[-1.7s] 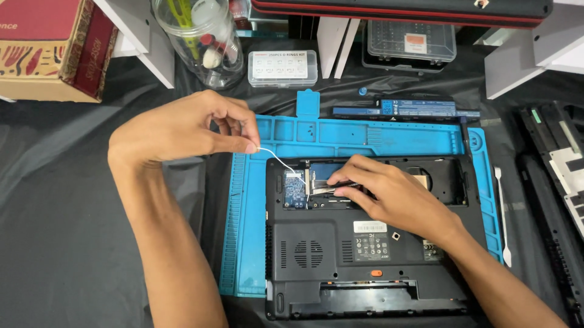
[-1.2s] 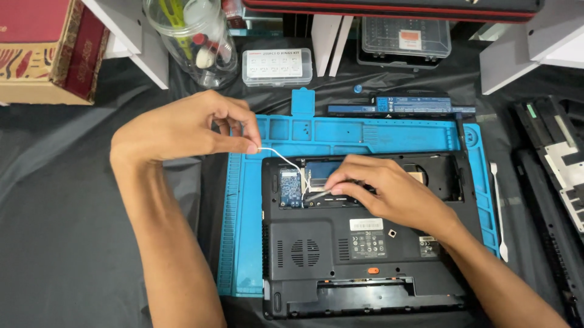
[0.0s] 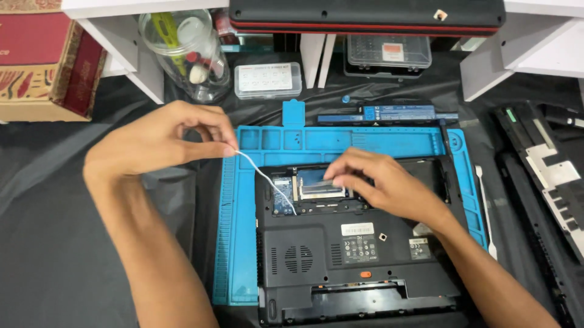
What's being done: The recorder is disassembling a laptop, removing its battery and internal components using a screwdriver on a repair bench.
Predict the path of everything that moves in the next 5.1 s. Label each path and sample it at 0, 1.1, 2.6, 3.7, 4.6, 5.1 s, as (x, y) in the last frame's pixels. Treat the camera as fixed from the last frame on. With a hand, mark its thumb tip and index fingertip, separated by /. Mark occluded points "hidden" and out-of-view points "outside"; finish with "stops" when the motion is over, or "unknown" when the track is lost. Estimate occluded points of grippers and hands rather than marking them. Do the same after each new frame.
white antenna wire: (267, 178) (280, 163) (319, 175) (320, 167) stops
metal tweezers: (324, 184) (475, 157) stops
black and blue screwdriver: (446, 148) (446, 148) (580, 112) (491, 130) (282, 176) (270, 186)
left hand: (230, 157)/(235, 153) (227, 118)/(218, 99) (354, 157)/(358, 144) (313, 126)/(321, 112) (202, 147)/(210, 127) (221, 173)/(232, 151)
right hand: (336, 186)/(331, 181) (457, 134)/(471, 125) (576, 128)/(581, 101) (502, 132)/(567, 87) (290, 189)/(294, 167) (267, 211)/(278, 179)

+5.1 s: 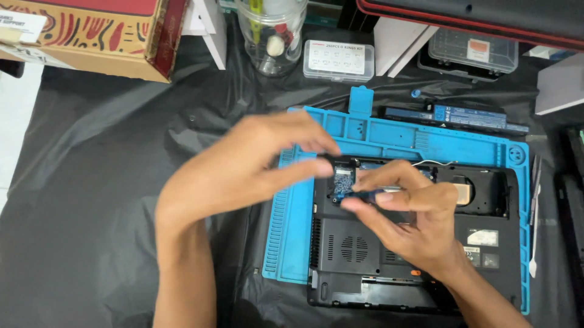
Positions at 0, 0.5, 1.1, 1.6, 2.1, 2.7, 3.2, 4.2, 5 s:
black and blue screwdriver: (363, 194) (358, 202) (365, 186) (378, 194) (373, 186) (439, 170) outside (372, 140) (363, 127)
left hand: (326, 175)/(333, 153) (345, 216)/(375, 190) (349, 224)/(350, 197) (353, 216)/(351, 200) (357, 219)/(356, 193) (350, 199)/(349, 192) (353, 131)/(358, 127) (309, 158)/(320, 148) (313, 163)/(324, 154)
right hand: (349, 215)/(379, 190) (354, 221)/(369, 200) (358, 203)/(355, 177) (373, 213)/(372, 185) (363, 213)/(362, 187) (446, 180)/(460, 151) outside (378, 139)/(414, 112) (355, 110)/(398, 91)

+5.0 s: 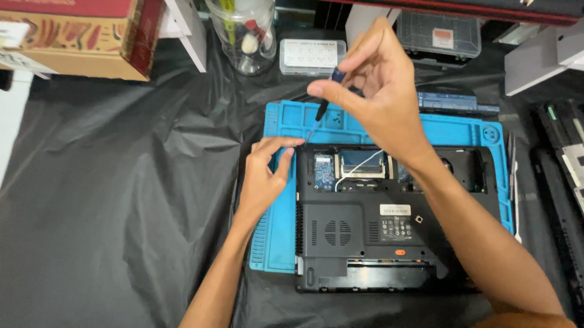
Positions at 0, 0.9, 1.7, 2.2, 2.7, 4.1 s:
black and blue screwdriver: (324, 105) (325, 114) (316, 111) (314, 111) (353, 109) (377, 107)
left hand: (290, 150)/(299, 140) (294, 153)/(299, 141) (295, 153)/(299, 144) (299, 155)/(301, 145) (297, 153)/(297, 148) (295, 156)/(292, 151)
right hand: (316, 91)/(350, 68) (328, 100)/(346, 78) (315, 109)/(329, 83) (313, 116)/(320, 90) (367, 106)/(393, 79) (402, 93)/(440, 63)

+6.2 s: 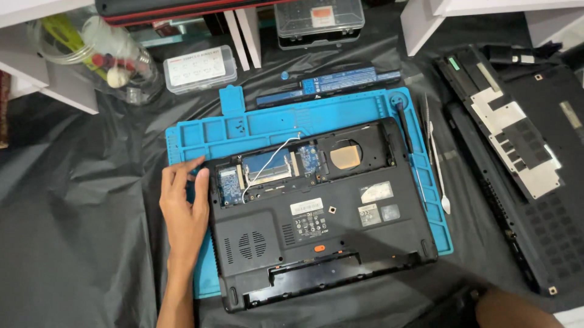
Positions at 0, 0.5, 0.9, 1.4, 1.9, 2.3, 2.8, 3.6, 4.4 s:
left hand: (205, 172)/(201, 159) (204, 178)/(200, 161) (204, 179)/(198, 161) (203, 178)/(198, 161) (203, 178)/(198, 161) (203, 178)/(198, 161) (203, 179)/(198, 160) (204, 180)/(198, 161) (207, 184)/(196, 165)

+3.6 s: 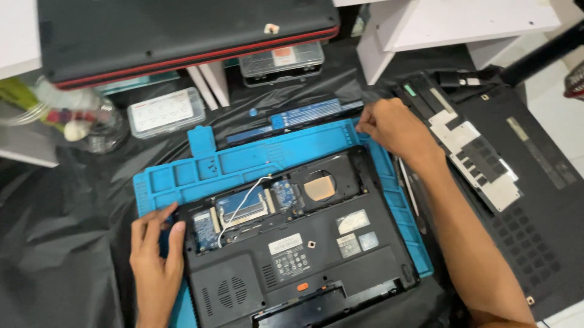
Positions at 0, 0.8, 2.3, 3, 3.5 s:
black laptop: (295, 248) (295, 248) (310, 244) (282, 208) (263, 215)
left hand: (180, 225)/(173, 205) (183, 229)/(170, 210) (189, 242)/(172, 209) (108, 267)/(34, 240) (53, 307)/(4, 221)
right hand: (360, 129)/(364, 123) (203, 168)/(204, 166) (405, 187)/(411, 166) (409, 182)/(420, 158) (408, 156)/(393, 125)

